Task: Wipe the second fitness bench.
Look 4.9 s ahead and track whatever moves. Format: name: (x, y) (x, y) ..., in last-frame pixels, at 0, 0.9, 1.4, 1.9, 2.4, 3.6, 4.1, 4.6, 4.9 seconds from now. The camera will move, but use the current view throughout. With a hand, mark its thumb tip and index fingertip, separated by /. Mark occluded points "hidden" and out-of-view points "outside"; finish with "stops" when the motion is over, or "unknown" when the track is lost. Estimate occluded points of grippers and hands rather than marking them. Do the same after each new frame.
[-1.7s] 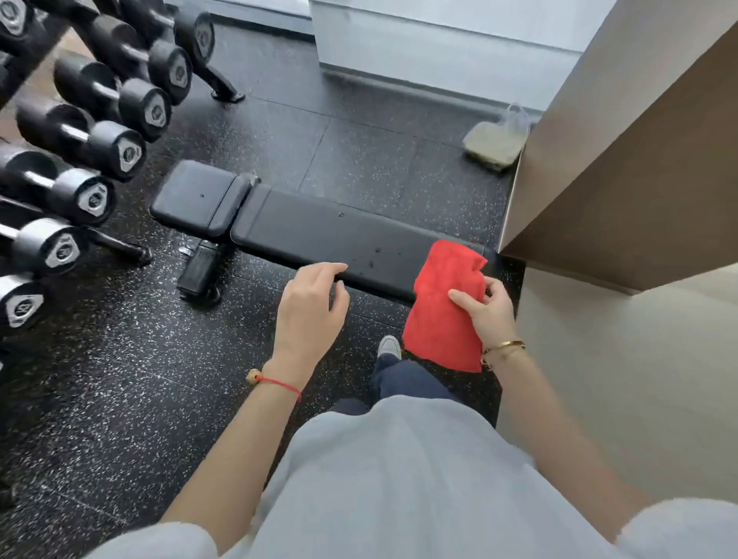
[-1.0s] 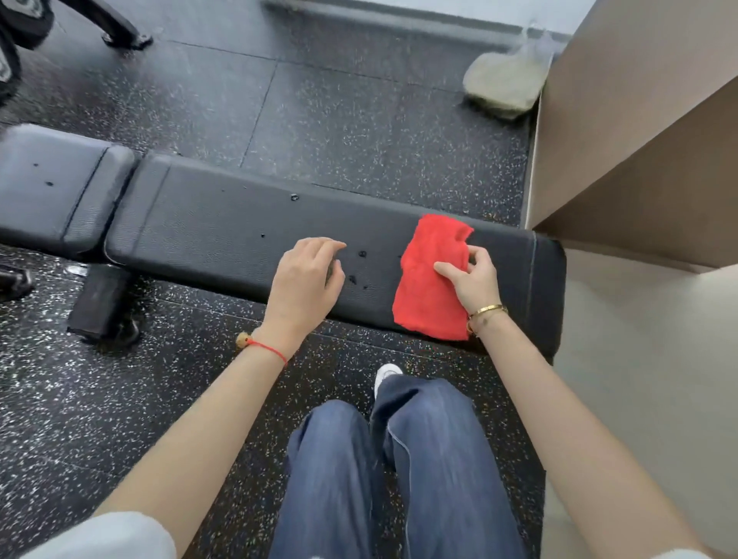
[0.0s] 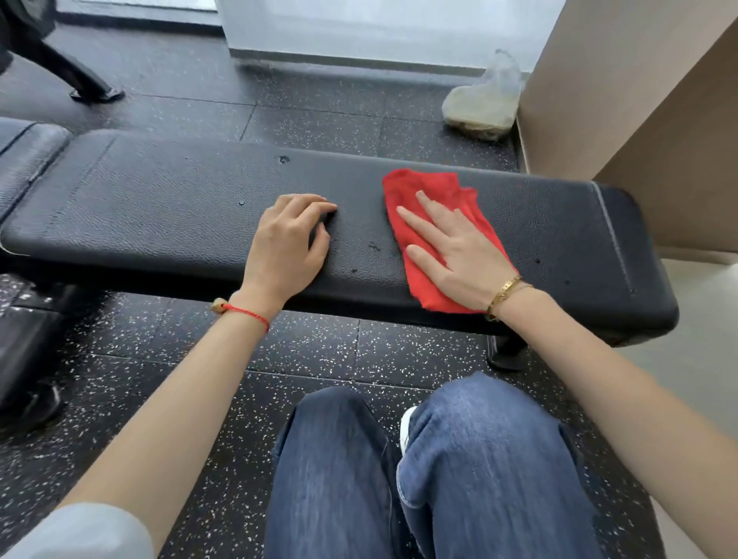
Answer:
red cleaning cloth: (445, 240) (449, 226) (541, 231) (606, 271) (550, 264) (632, 262) (549, 260) (517, 220) (421, 247)
left hand: (319, 225)/(329, 210) (329, 224)/(334, 213) (435, 239)/(435, 222) (434, 242)/(436, 221) (430, 243)/(432, 222) (432, 245)/(434, 221) (433, 245)/(435, 222) (428, 240)/(431, 216) (314, 218)/(316, 198)
right hand: (413, 248)/(404, 208) (412, 227)/(409, 189) (508, 224)/(513, 189) (581, 259)/(593, 225) (518, 259)/(519, 221) (617, 249)/(629, 217) (511, 258)/(514, 216) (486, 212)/(490, 177) (390, 250)/(380, 209)

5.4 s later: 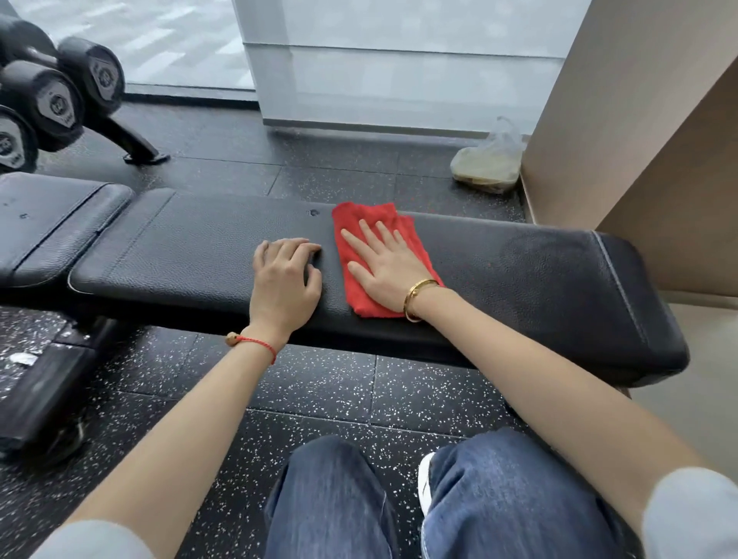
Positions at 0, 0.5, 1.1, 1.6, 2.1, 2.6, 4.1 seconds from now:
red cleaning cloth: (381, 258) (469, 273) (372, 238) (317, 218) (299, 220) (357, 259) (367, 255)
left hand: (310, 268)/(316, 253) (311, 269)/(315, 254) (305, 266)/(311, 246) (221, 241)/(224, 223) (223, 241)/(229, 229) (236, 251)/(247, 238) (234, 253)/(244, 243)
right hand: (351, 262)/(347, 229) (438, 270)/(440, 237) (343, 241)/(338, 212) (287, 221)/(278, 194) (267, 221)/(263, 194) (328, 254)/(335, 222) (339, 250)/(345, 219)

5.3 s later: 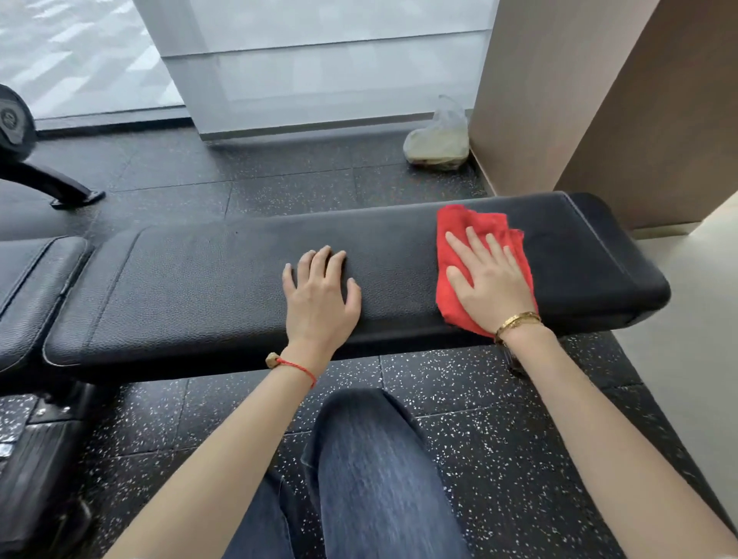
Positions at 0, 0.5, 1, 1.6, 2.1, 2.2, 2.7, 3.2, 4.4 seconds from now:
red cleaning cloth: (483, 267) (438, 266) (583, 247) (603, 247) (441, 237) (426, 254) (374, 243) (229, 246) (293, 240)
left hand: (349, 281)/(338, 255) (349, 282)/(338, 258) (351, 282)/(340, 258) (352, 283)/(340, 260) (350, 280)/(342, 258) (344, 282)/(339, 260) (202, 298)/(194, 278) (186, 293)/(183, 274) (186, 296)/(182, 272)
right hand: (453, 268)/(452, 234) (405, 271)/(400, 235) (556, 241)/(567, 214) (576, 240)/(588, 214) (408, 240)/(405, 208) (392, 261)/(388, 226) (340, 244)/(341, 212) (199, 256)/(185, 229) (264, 249)/(252, 219)

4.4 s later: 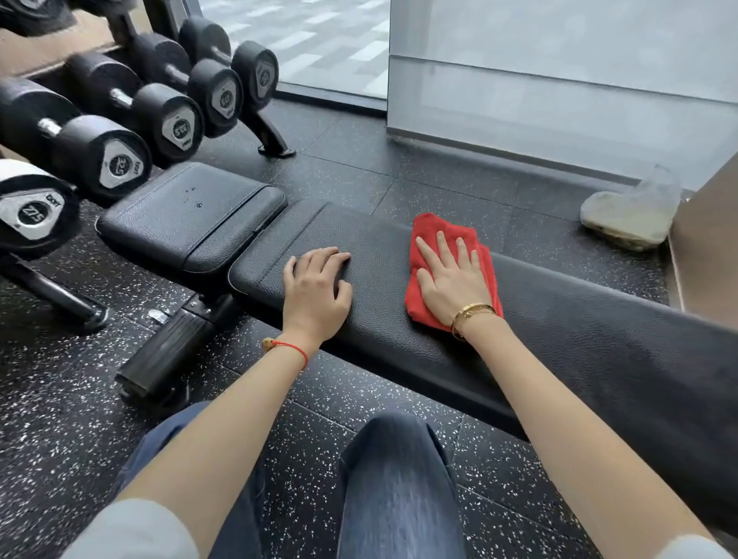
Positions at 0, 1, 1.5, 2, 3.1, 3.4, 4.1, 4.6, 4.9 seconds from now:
red cleaning cloth: (451, 272) (293, 230) (254, 256) (278, 232) (372, 270) (360, 267) (365, 291) (421, 284) (439, 344)
left hand: (341, 282)/(345, 259) (207, 235)/(220, 222) (202, 235)/(217, 222) (202, 235)/(217, 223) (230, 244)/(240, 219) (295, 272)/(307, 246) (296, 274)/(306, 253) (296, 275)/(306, 254) (310, 284)/(320, 265)
right hand: (422, 269)/(422, 236) (264, 225)/(272, 202) (229, 257)/(233, 234) (252, 227)/(262, 200) (346, 261)/(364, 233) (334, 262)/(345, 232) (337, 289)/(348, 254) (390, 272)/(409, 243) (411, 332)/(427, 295)

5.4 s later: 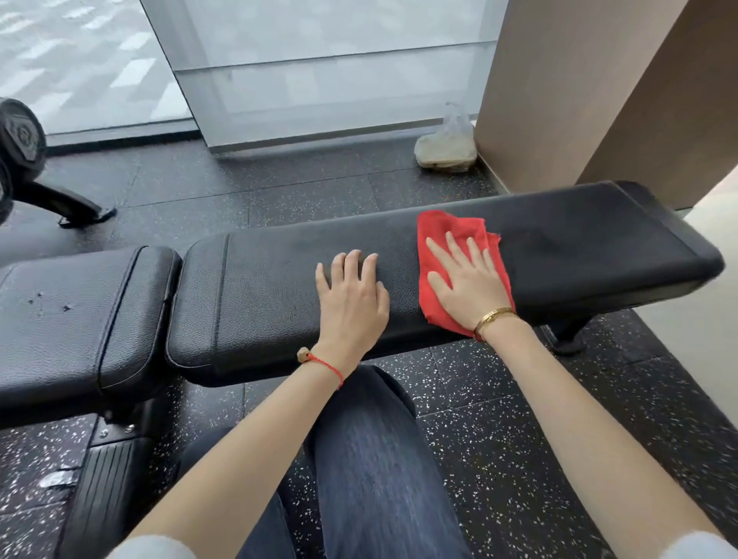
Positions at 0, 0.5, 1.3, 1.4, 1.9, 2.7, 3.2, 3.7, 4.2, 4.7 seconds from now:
red cleaning cloth: (462, 270) (519, 224) (490, 232) (465, 234) (344, 249) (105, 299) (112, 300) (67, 328) (110, 293) (25, 303)
left hand: (376, 285)/(369, 259) (399, 284)/(384, 259) (400, 283)/(385, 260) (400, 283)/(385, 261) (255, 307)/(247, 279) outside outside outside outside outside
right hand: (434, 273)/(431, 239) (493, 221)/(498, 198) (465, 229)/(459, 202) (443, 231)/(433, 205) (320, 248)/(304, 224) (68, 308)/(42, 287) (84, 314)/(56, 286) (31, 348)/outside (73, 308)/(50, 277) outside

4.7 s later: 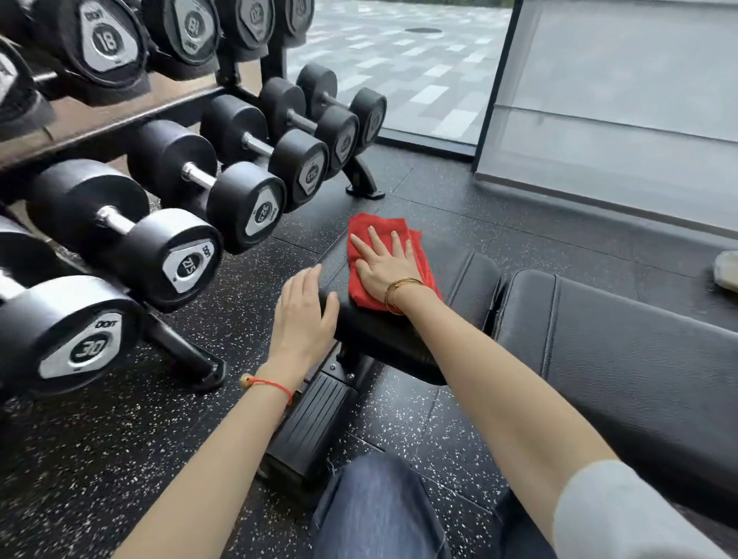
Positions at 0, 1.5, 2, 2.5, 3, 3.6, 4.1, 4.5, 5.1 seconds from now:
red cleaning cloth: (387, 262) (543, 312) (628, 338) (640, 400) (672, 378) (704, 385) outside outside outside
left hand: (330, 293)/(315, 265) (455, 307)/(446, 282) (465, 315)/(454, 293) (504, 323)/(500, 300) (583, 349)/(576, 326) (590, 354)/(576, 330) (664, 387)/(644, 355) (657, 387)/(648, 355) (682, 397)/(673, 371)
right hand: (360, 260)/(353, 234) (518, 307)/(518, 276) (603, 330)/(605, 298) (604, 392)/(606, 346) (640, 367)/(638, 326) (669, 372)/(665, 331) outside outside outside

